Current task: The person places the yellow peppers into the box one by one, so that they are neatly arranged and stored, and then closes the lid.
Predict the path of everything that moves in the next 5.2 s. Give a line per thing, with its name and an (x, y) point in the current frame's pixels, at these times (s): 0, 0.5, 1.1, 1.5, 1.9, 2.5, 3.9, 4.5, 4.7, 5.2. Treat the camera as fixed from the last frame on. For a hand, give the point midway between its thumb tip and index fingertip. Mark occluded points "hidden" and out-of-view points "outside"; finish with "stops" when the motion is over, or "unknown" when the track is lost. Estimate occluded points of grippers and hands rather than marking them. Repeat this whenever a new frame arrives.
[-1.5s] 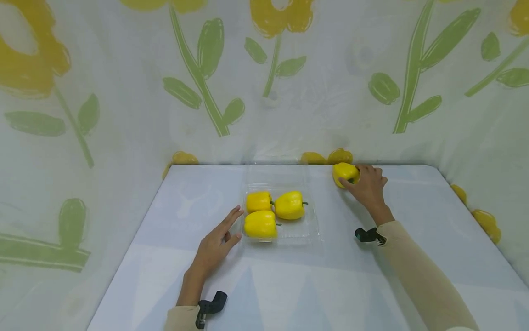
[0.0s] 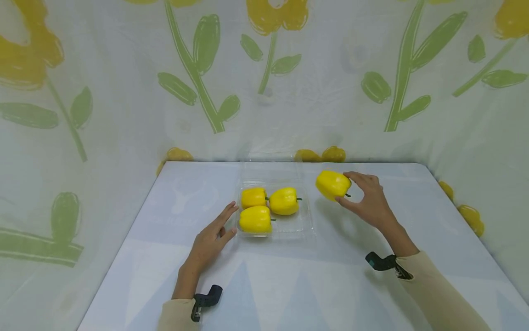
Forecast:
yellow bell pepper: (333, 185) (328, 190) (324, 195) (320, 197) (317, 199) (312, 201) (295, 215) (293, 217) stops
right hand: (340, 187) (336, 192) (331, 198) (327, 199) (324, 202) (319, 204) (302, 216) (299, 218) stops

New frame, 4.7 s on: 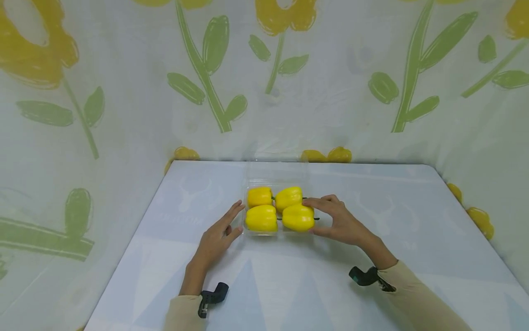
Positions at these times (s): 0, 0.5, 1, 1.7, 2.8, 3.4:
right hand: (304, 218) (303, 218) (303, 217) (302, 217) (319, 190) (316, 183)

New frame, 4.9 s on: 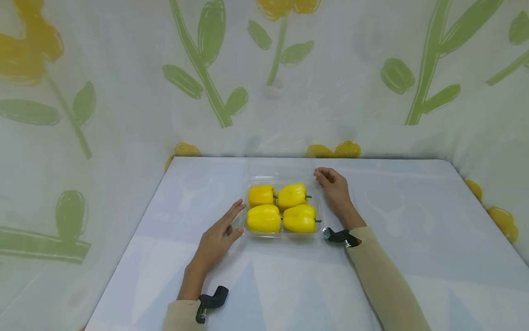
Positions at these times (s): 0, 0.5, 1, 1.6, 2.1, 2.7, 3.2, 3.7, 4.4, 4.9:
clear plastic box with hinged lid: hidden (283, 190) (284, 189) (284, 187) (284, 190) (284, 193) (285, 197) (284, 200) (283, 205) (282, 206)

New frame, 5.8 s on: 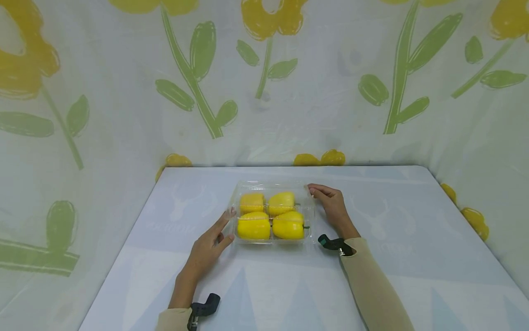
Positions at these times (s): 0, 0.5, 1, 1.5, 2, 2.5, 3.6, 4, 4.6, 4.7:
right hand: (308, 188) (307, 189) (306, 190) (306, 190) (308, 191) (310, 196) (311, 211) (312, 216) (314, 226) (314, 228)

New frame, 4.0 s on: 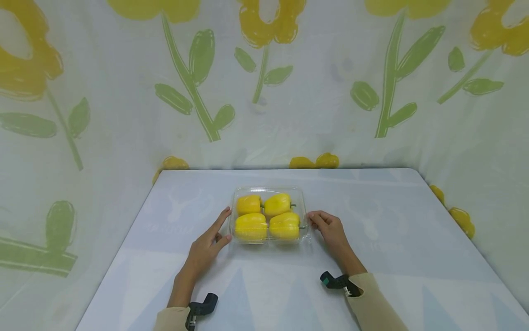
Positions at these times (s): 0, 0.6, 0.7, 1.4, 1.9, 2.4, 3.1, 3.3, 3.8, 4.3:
left hand: (229, 223) (229, 224) (229, 223) (229, 224) (229, 223) (230, 223) (230, 223) (229, 223) (224, 222) (225, 233)
right hand: (307, 216) (309, 226) (309, 227) (307, 236) (307, 240) (306, 242) (306, 231) (309, 223) (305, 222) (304, 221)

